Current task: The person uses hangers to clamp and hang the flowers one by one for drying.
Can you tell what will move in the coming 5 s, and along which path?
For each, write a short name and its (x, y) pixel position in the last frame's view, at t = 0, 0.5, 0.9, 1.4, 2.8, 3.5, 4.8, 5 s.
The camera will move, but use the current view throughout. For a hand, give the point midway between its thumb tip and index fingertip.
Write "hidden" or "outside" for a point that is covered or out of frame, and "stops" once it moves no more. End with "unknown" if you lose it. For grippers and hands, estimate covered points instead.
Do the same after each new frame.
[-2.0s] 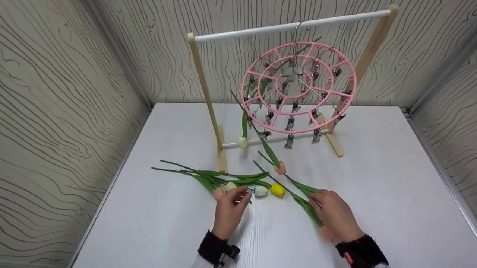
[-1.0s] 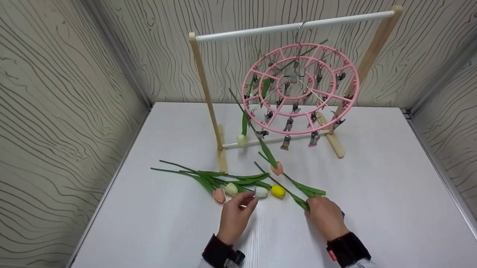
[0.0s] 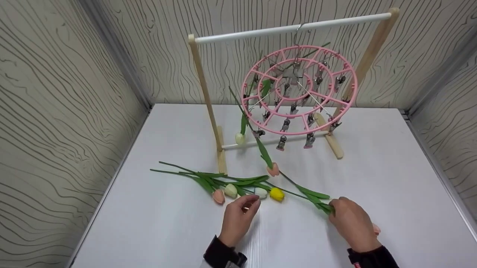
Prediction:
peach tulip: (310, 199) (312, 193) (307, 193) (296, 195) (281, 186) (281, 169) (289, 156) (290, 156)
left hand: (265, 205) (271, 205) (275, 204) (278, 195) (270, 179) (275, 165) (281, 156) (281, 156)
right hand: (338, 220) (346, 218) (338, 214) (321, 210) (321, 177) (302, 145) stops

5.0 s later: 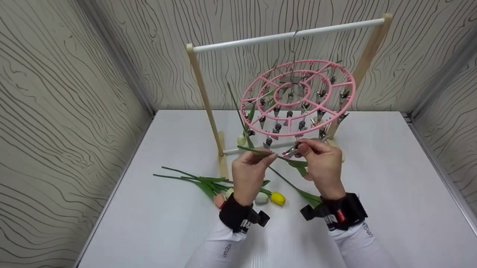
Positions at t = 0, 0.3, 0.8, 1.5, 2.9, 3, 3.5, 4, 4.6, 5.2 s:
peach tulip: (288, 161) (289, 160) (292, 160) (285, 162) (277, 149) (276, 150) (285, 151) stops
blue tulip: (300, 191) (300, 191) (300, 191) (300, 191) (300, 191) (300, 191) (300, 191) (300, 191) (302, 194) (308, 200)
left hand: (280, 160) (281, 159) (282, 159) (277, 157) (264, 146) (264, 147) (258, 163) (251, 190) (262, 202) (268, 206)
right hand: (304, 150) (303, 150) (302, 149) (297, 152) (321, 180) (320, 181) (321, 193) (319, 203) (320, 211) (330, 215)

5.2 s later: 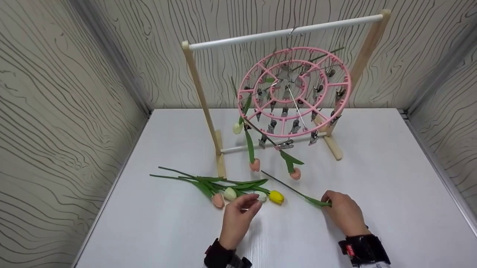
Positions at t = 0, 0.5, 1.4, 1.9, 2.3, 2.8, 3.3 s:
blue tulip: (307, 198) (309, 202) (292, 214) (289, 211) (287, 208) stops
left hand: (266, 205) (271, 207) (276, 207) stops
right hand: (328, 212) (332, 218) (317, 227) (313, 225) (331, 181) (347, 118) (339, 113)

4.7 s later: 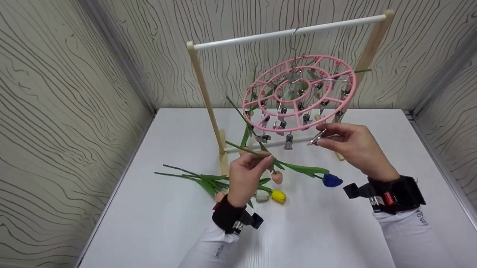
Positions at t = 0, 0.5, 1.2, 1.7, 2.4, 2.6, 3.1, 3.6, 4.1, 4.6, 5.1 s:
blue tulip: (288, 165) (289, 155) (294, 150) (299, 148) (298, 140) (297, 139) (301, 140) stops
yellow tulip: (262, 188) (262, 188) (262, 188) (262, 188) (262, 188) (262, 188) (262, 188) (262, 188) (262, 188) (262, 188) (242, 179)
left hand: (277, 164) (280, 154) (289, 148) (292, 148) (290, 148) (289, 148) (280, 152) (264, 182) (250, 195) stops
right hand: (321, 143) (312, 150) (307, 147) (304, 150) (312, 151) (316, 157) (321, 174) (317, 192) (306, 205) (290, 202) (277, 198)

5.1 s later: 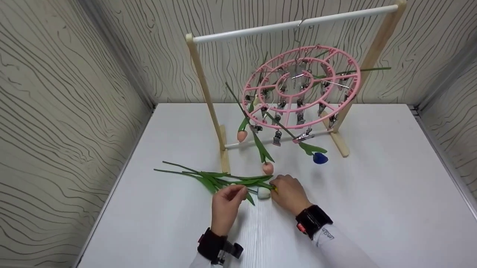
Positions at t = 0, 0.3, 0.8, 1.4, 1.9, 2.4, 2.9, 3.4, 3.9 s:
yellow tulip: (244, 182) (242, 181) (265, 181) (302, 190) (305, 196) (320, 202) (320, 207) (322, 200) (316, 200)
left hand: (252, 194) (253, 194) (257, 196) (267, 202) (279, 203) (283, 200) (282, 200) (279, 196) (278, 185)
right hand: (278, 196) (283, 195) (306, 199) (338, 211) (332, 220) (323, 222) (317, 224) (353, 155) (342, 116)

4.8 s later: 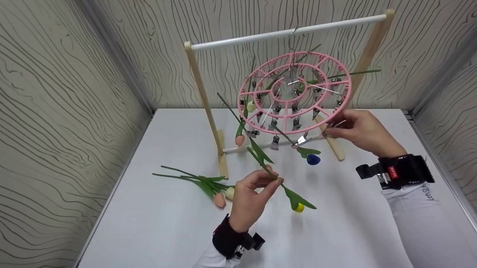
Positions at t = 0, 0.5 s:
yellow tulip: (285, 189) (295, 170)
left hand: (287, 185) (289, 169)
right hand: (331, 134) (326, 144)

